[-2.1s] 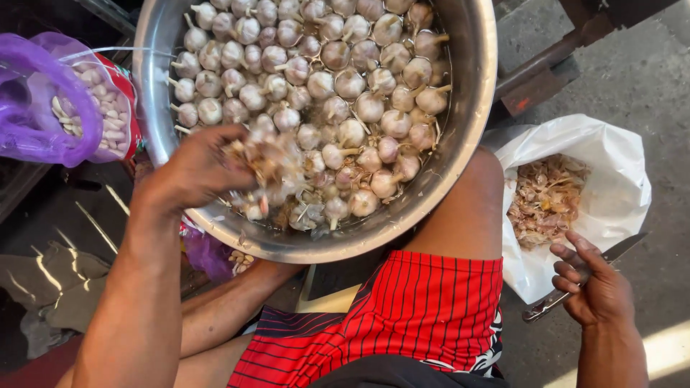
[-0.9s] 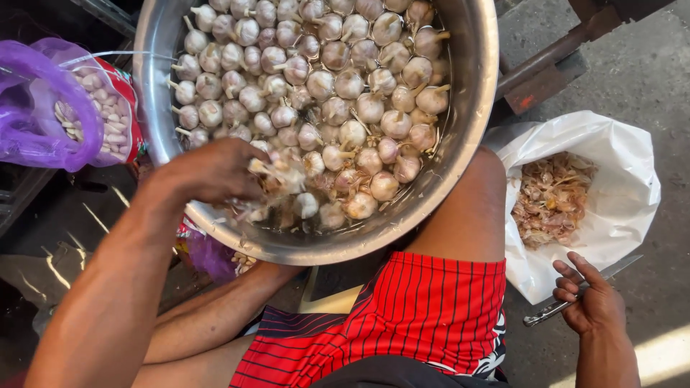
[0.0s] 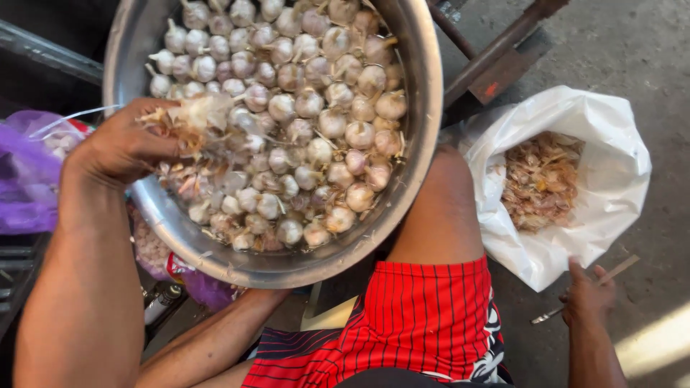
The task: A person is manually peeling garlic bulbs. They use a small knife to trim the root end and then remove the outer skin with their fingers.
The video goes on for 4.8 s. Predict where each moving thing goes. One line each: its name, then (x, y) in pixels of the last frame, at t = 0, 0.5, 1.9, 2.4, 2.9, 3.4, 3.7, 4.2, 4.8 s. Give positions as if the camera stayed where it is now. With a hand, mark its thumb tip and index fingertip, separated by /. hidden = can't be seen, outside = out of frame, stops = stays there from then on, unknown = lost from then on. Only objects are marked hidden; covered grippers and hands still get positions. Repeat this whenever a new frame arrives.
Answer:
small knife: (588, 289) (564, 295) (589, 301) (532, 250) (277, 238) (296, 237) (281, 260) (289, 208) (295, 180)
handful of wet garlic skins: (203, 127) (531, 102) hidden hidden hidden hidden hidden hidden hidden
garlic bulb: (289, 231) (289, 231) (289, 231) (273, 222) (219, 259) (217, 253) (205, 270) (222, 233) (229, 196)
left hand: (193, 156)/(203, 134) (508, 138)/(536, 89) (336, 197)/(343, 187) (293, 237)/(275, 197) (208, 272)/(215, 234) (214, 269)/(203, 244) (213, 291)/(199, 257) (212, 260)/(201, 234) (218, 220)/(209, 189)
right hand: (573, 256)/(594, 270) (559, 265)/(566, 277) (572, 273)/(577, 278) (493, 214)/(507, 195) (250, 261)/(251, 217) (263, 245)/(249, 193) (249, 263)/(236, 216) (272, 219)/(261, 182) (278, 186)/(268, 171)

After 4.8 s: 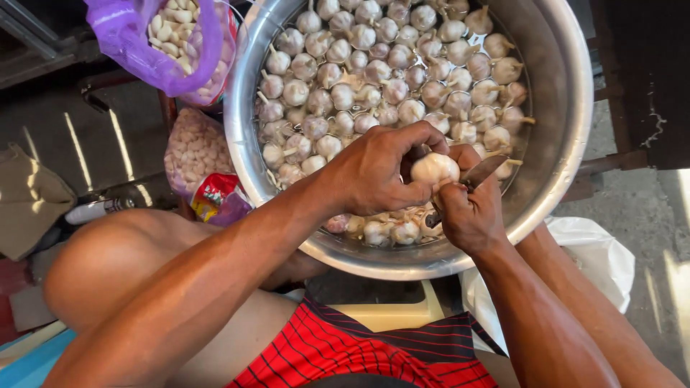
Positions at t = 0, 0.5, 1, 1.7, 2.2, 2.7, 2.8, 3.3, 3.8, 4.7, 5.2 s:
small knife: (467, 185) (455, 190) (443, 194) (426, 202) (413, 207) (420, 208) (419, 206) (378, 195) (377, 196) (425, 227) (415, 215)
garlic bulb: (434, 170) (394, 168) (416, 182) (383, 187) (374, 192) (370, 188) (366, 187) (350, 187) (349, 194) (318, 177) (357, 204)
left hand: (429, 187)/(438, 157) (386, 182)/(399, 163) (357, 160)/(365, 154) (370, 188)/(376, 173) (364, 189)/(371, 176) (361, 186)/(372, 170) (381, 192)/(378, 175) (361, 189)/(368, 170) (361, 193)/(372, 181) (336, 175)/(348, 163) (374, 213)/(374, 193)
right hand: (448, 182)/(437, 162) (400, 178)/(388, 169) (414, 181)/(411, 166) (391, 192)/(390, 174) (399, 186)/(385, 179) (392, 189)/(396, 185) (392, 189)/(394, 187) (382, 203)/(382, 173) (380, 205)/(379, 185) (414, 190)/(414, 197) (418, 182)/(412, 195)

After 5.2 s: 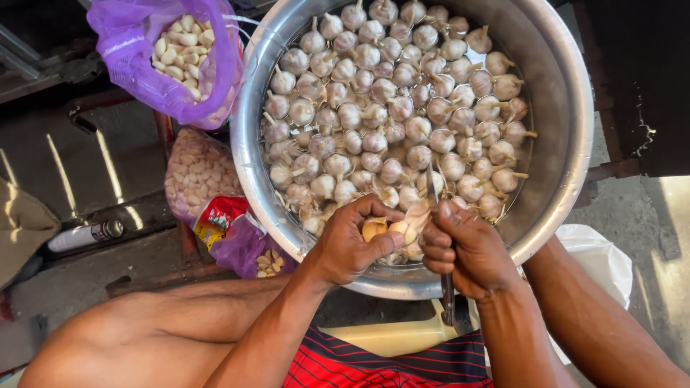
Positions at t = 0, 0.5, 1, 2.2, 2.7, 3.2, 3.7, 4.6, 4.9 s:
small knife: (440, 237) (447, 240) (448, 252) (458, 245) (458, 247) (455, 247) (473, 257) (374, 301) (346, 313)
garlic bulb: (384, 230) (384, 229) (399, 237) (391, 231) (378, 231) (379, 232) (375, 231) hidden hidden
small purple mesh bag: (244, 239) (244, 239) (244, 239) (244, 239) (244, 239) (244, 239) (244, 239) (242, 255) (245, 244)
peeled garlic clove: hidden hidden hidden (414, 232) (418, 238) (417, 230) (437, 234) (288, 278) hidden
left hand: (403, 238)/(400, 217) (399, 238)/(404, 219) (415, 247)/(417, 236) (399, 220)/(399, 224) (409, 229)/(409, 222) (407, 230)/(408, 237) (394, 223)/(395, 226) (208, 228)/(219, 212) (236, 224)/(239, 207)
right hand: (441, 204)/(435, 217) (417, 226)/(421, 225) (428, 229)/(432, 226) (423, 233)/(434, 212) (427, 239)/(445, 205) (422, 236)/(424, 223) (444, 236)/(439, 224) (291, 276)/(292, 274) (309, 262)/(310, 251)

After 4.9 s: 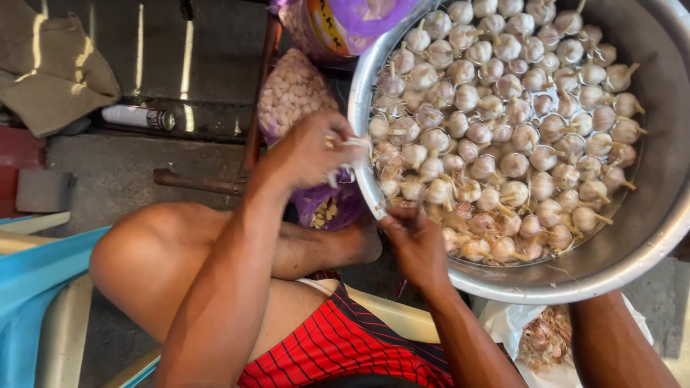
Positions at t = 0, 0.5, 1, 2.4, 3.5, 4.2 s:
small knife: (405, 280) (493, 249) (513, 251) (506, 247) (518, 245) (496, 258)
garlic bulb: hidden (459, 212) (485, 221) (459, 208) (455, 203) hidden
small purple mesh bag: (326, 197) (326, 197) (326, 197) (326, 197) (326, 197) (327, 176)
peeled garlic clove: hidden hidden (494, 222) (490, 210) (489, 201) hidden
left hand: (355, 155)/(354, 141) (477, 208)/(476, 208) (499, 229)/(503, 214) (481, 203)/(490, 202) (488, 202)/(489, 198) (335, 217)/(329, 209)
right hand: (386, 220)/(388, 211) (476, 223)/(475, 226) (495, 224)/(489, 226) (486, 226)/(481, 224) (506, 219)/(500, 224) (477, 244)/(482, 253)

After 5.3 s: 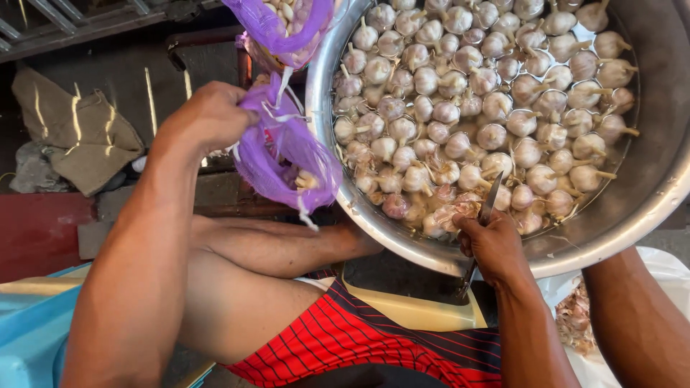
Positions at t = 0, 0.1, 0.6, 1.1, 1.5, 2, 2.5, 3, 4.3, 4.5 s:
small knife: (481, 228) (485, 229) (498, 231) (501, 248) (490, 234) (475, 216) (442, 210) (438, 210) (479, 235) (480, 234)
garlic bulb: hidden hidden hidden (391, 198) (427, 215) (436, 212) (427, 208) (425, 201) (416, 221) (415, 222)
small purple mesh bag: (287, 151) (284, 165) (291, 187) (284, 183) stops
left hand: (254, 123)/(258, 123) (255, 135)/(256, 134) (274, 188)/(263, 170) (399, 206)/(416, 167) (441, 228)/(450, 173) (439, 214)/(446, 200) (429, 209)/(441, 199) (440, 203)/(458, 205) (442, 231)/(445, 207) (438, 226)/(442, 211)
right hand: (457, 220)/(465, 226) (460, 221)/(467, 226) (469, 222)/(483, 219) (476, 223)/(490, 201) (441, 220)/(434, 218) (457, 204)/(452, 204) (448, 218)/(446, 185) (448, 226)/(444, 214) (447, 222)/(460, 224) (445, 227)/(457, 230)

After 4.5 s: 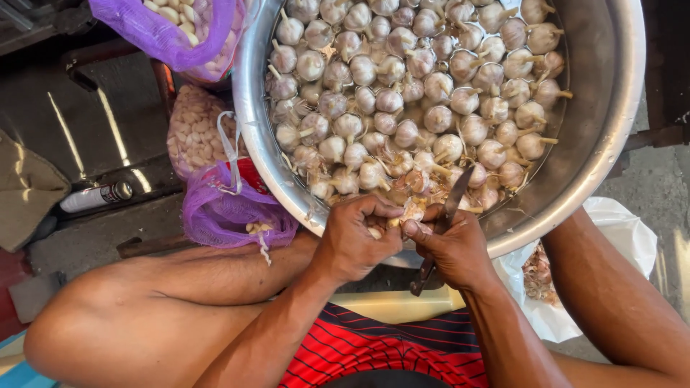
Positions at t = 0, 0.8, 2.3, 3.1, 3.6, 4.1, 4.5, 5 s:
small knife: (443, 226) (432, 233) (444, 246) (451, 239) (426, 242) (358, 282) (423, 231) (441, 236)
garlic bulb: (376, 230) (376, 211) (374, 220) (372, 221) (274, 176) (209, 168) (375, 211) (406, 209)
peeled garlic clove: (399, 222) (400, 216) (415, 227) (413, 218) (386, 223) hidden hidden hidden
left hand: (400, 230)/(401, 213) (383, 208)/(396, 193) (393, 216)/(402, 205) (392, 211)/(398, 213) (291, 163)/(300, 155) (220, 175)/(231, 148) (379, 217)/(381, 198) (402, 224)/(408, 213)
right hand: (408, 225)/(420, 225) (405, 225)/(403, 216) (425, 229)/(417, 220) (419, 231)/(416, 211) (394, 241)/(394, 219) (296, 236)/(297, 218) (389, 223)/(394, 205) (418, 222)/(423, 210)

